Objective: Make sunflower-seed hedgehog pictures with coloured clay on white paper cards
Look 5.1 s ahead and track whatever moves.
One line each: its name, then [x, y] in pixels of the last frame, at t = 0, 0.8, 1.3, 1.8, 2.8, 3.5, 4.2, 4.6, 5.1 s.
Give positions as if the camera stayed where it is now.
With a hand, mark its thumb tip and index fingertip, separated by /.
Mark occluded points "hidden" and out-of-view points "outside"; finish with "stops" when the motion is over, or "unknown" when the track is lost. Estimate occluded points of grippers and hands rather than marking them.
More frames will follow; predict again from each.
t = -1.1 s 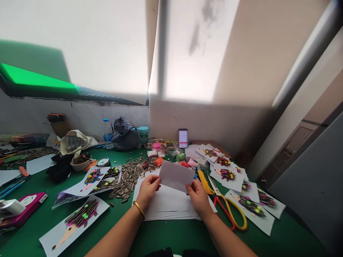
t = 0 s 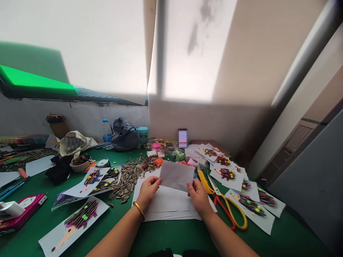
white paper card: [176, 176] [177, 176] [176, 177] [174, 180] [174, 180] [172, 182] [171, 183] [153, 172] [149, 167]
white paper card: [177, 176] [178, 177] [177, 178] [175, 181] [175, 181] [173, 183] [173, 184] [178, 178] [175, 184]
left hand: [162, 179]/[161, 181] [161, 178]/[162, 179] [161, 178]/[162, 180] [161, 177]/[161, 179] [160, 176]/[160, 179] [159, 176]/[158, 177] [159, 177]/[159, 176] [145, 171]/[144, 172] [139, 170]/[138, 171]
right hand: [188, 183]/[187, 186] [189, 183]/[187, 184] [188, 183]/[188, 187] [187, 184]/[185, 186] [187, 184]/[186, 186] [186, 185]/[183, 185] [185, 185]/[183, 187] [191, 182]/[188, 184] [189, 185]/[186, 179]

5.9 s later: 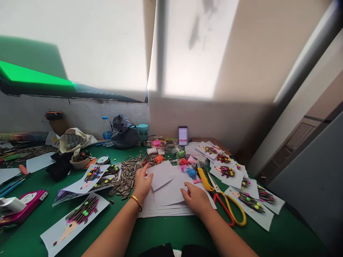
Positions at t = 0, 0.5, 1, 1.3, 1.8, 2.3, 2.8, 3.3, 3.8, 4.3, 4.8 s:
black pen: hidden hidden hidden hidden hidden [187, 177] [181, 191] [176, 194] [179, 194] [178, 193] [181, 191]
left hand: [152, 173]/[149, 164] [177, 206]/[184, 201] [181, 209]/[187, 204] [175, 201]/[180, 199] [173, 200]/[175, 193] [174, 197]/[175, 192] [166, 202]/[167, 190] [166, 200]/[167, 188] [166, 199]/[166, 187] [166, 199]/[166, 187] [168, 210]/[170, 190]
right hand: [183, 189]/[182, 185] [198, 185]/[196, 182] [204, 183]/[197, 180] [205, 184]/[197, 179] [210, 184]/[201, 178] [187, 179]/[184, 172] [180, 191]/[176, 183] [181, 198]/[172, 189] [183, 196]/[174, 187] [179, 196]/[175, 186] [184, 194]/[177, 184]

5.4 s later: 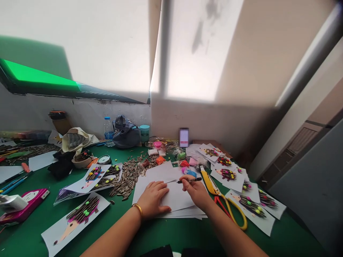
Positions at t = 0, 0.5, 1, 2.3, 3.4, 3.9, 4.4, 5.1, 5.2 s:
black pen: [190, 180] [187, 182] [187, 183] [189, 183] [179, 195] [179, 196] [182, 193] stops
left hand: [169, 212]/[170, 192] [169, 211]/[170, 192] [169, 209]/[169, 192] [167, 205]/[166, 189] [163, 197]/[166, 190] stops
right hand: [183, 180]/[180, 182] [179, 181]/[178, 183] [179, 182]/[177, 184] [181, 181]/[179, 182] [172, 197]/[171, 199] [173, 197]/[171, 199] [176, 192]/[174, 194] stops

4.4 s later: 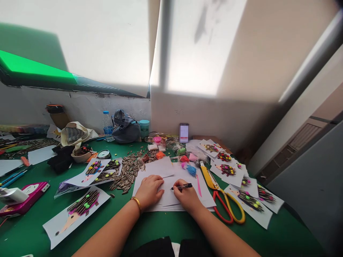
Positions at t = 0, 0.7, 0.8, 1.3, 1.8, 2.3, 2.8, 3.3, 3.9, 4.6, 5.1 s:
right hand: [175, 186]/[174, 189] [175, 187]/[174, 189] [175, 187]/[174, 189] [175, 186]/[174, 189] [172, 191]/[171, 192] [172, 189]/[171, 192] [174, 190]/[172, 193] [174, 190]/[173, 192] [173, 191]/[172, 194] stops

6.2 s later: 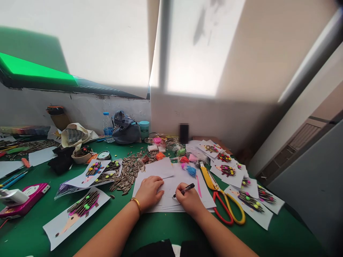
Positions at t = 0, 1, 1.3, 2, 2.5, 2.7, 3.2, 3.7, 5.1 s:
right hand: [178, 191]/[176, 194] [177, 186]/[176, 189] [177, 186]/[175, 189] [180, 184]/[178, 188] [181, 185]/[180, 188] [181, 186]/[180, 190] [182, 186]/[181, 190] [179, 186]/[177, 190] [179, 186]/[177, 190]

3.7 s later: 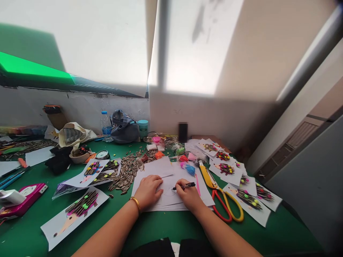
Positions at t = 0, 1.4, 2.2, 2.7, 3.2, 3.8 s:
black pen: [184, 186] [183, 186] [182, 187] [182, 186] [185, 183] [194, 184]
left hand: [162, 191]/[164, 183] [161, 191]/[164, 183] [161, 190]/[165, 182] [168, 208]/[166, 184] stops
right hand: [178, 185]/[176, 189] [177, 185]/[175, 189] [175, 185]/[173, 188] [175, 185]/[173, 187] [179, 180]/[176, 182] [190, 184]/[188, 187]

